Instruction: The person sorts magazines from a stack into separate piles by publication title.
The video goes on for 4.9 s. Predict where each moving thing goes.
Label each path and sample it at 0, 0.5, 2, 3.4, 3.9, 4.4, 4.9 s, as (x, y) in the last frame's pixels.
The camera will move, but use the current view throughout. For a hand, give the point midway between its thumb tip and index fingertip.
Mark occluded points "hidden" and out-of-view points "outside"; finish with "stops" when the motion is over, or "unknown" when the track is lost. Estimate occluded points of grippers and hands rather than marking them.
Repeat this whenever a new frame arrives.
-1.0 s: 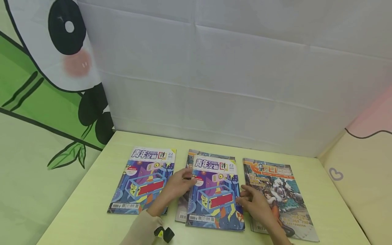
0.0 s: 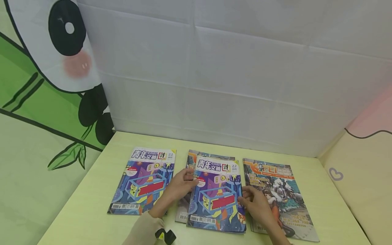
purple illustrated magazine: (217, 193) (218, 192) (207, 184) (154, 179) (149, 180) stops
left hand: (191, 175) (192, 176) (179, 173) (131, 161) (126, 164) (127, 165) (128, 167)
right hand: (234, 192) (234, 191) (225, 181) (172, 175) (166, 175) (167, 177) (167, 178)

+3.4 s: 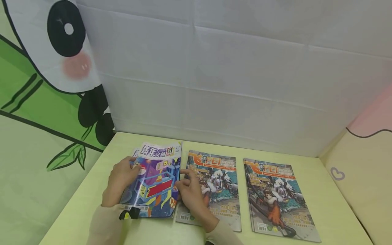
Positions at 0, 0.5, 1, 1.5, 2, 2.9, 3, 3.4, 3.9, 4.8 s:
left hand: (132, 162) (126, 165) (128, 166) (128, 168) (129, 168) (137, 162) (140, 162) (153, 161) (169, 163) (176, 168)
right hand: (172, 175) (166, 175) (167, 177) (167, 178) (168, 178) (175, 173) (177, 173) (190, 171) (210, 174) (225, 175)

